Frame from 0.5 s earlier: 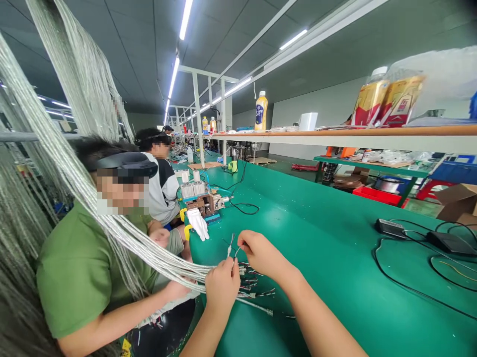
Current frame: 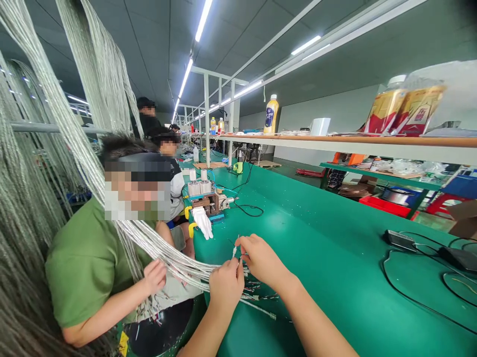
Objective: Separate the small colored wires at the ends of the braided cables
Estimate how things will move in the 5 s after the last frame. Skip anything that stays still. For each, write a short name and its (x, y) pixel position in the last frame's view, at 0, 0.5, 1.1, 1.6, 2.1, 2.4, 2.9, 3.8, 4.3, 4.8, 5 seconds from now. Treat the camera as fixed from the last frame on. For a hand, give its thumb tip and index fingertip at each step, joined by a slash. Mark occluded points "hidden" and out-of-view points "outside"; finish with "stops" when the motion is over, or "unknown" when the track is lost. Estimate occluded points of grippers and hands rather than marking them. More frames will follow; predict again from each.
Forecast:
bundle of silver braided cables: (190, 272) (193, 278) (196, 281) (197, 280) (197, 281) (196, 280) (199, 276) stops
right hand: (251, 254)/(238, 247) (256, 258)/(247, 253) (269, 238)/(268, 235) (235, 253)/(240, 260) (237, 248)/(243, 256) (242, 249)/(248, 258) (248, 246)/(252, 253) (279, 224)/(279, 230) (249, 256)/(247, 257) (255, 249)/(253, 253) (254, 248)/(252, 251)

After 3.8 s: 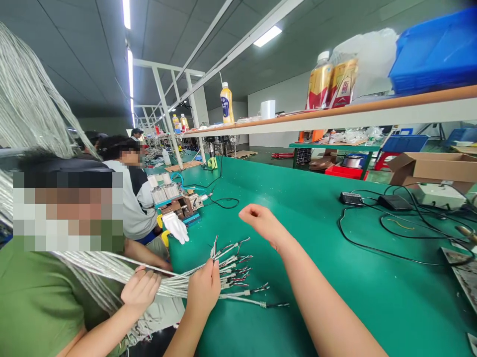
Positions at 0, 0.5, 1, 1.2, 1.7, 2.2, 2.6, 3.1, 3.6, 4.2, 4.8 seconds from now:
left hand: (217, 263)/(217, 271) (218, 264)/(217, 271) (219, 263)/(217, 272) (218, 263)/(216, 264) (213, 263)/(218, 265) (213, 264)/(218, 268) (212, 265)/(218, 271) (211, 263)/(217, 271) (207, 259)/(211, 276) (210, 260)/(211, 272) (212, 265)/(215, 270)
right hand: (240, 215)/(243, 220) (219, 253)/(216, 254) (223, 245)/(221, 249) (222, 245)/(220, 248) (218, 246)/(216, 249) (215, 244)/(217, 248) (219, 251)/(217, 254) (211, 250)/(214, 251) (206, 243)/(210, 247) (209, 236)/(214, 245) (214, 248)/(210, 253)

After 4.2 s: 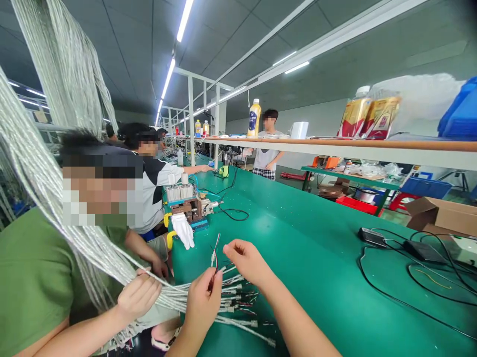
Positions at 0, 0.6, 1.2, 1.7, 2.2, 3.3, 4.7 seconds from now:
bundle of silver braided cables: (173, 297) (173, 295) (172, 292) (172, 295) (174, 296) (175, 295) (184, 299)
single braided cable with colored wires: hidden hidden hidden hidden hidden (226, 271) (181, 215)
left hand: (220, 273)/(218, 287) (220, 280)/(222, 286) (219, 276)/(219, 283) (223, 278)/(222, 285) (227, 278)/(229, 282) (228, 279)/(227, 284) (184, 219)/(187, 217)
right hand: (224, 247)/(228, 258) (227, 261)/(222, 266) (225, 262)/(217, 263) (227, 263)/(231, 253) (235, 258)/(241, 256) (235, 257)/(242, 247) (209, 324)/(205, 296)

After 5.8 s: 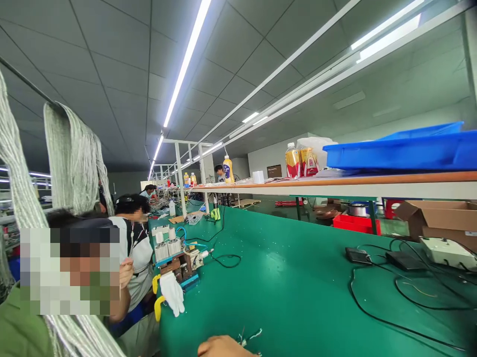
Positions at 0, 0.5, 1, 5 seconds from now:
bundle of silver braided cables: hidden (111, 340) outside (85, 313)

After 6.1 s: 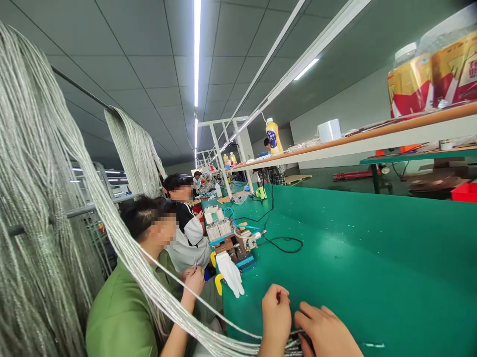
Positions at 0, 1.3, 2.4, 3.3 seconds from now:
bundle of silver braided cables: (224, 345) (193, 323) stops
single braided cable with colored wires: (257, 336) (307, 295) (309, 293) (310, 293)
left hand: (280, 293)/(287, 296) (307, 301)/(312, 312) (308, 294)/(312, 304) (311, 297)/(310, 299)
right hand: (309, 334)/(299, 334) (321, 286)/(324, 282) (313, 285)/(314, 294) (315, 292)/(315, 295)

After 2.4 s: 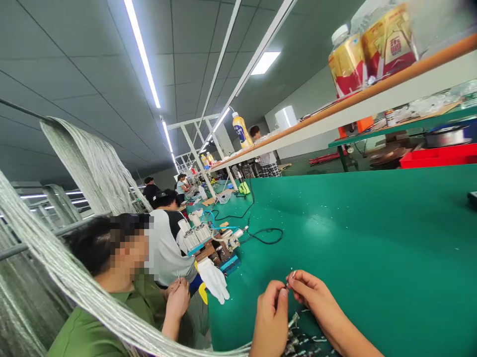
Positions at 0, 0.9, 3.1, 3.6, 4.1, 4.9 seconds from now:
left hand: (285, 288)/(292, 295) (289, 290)/(290, 291) (293, 294)/(286, 305) unknown

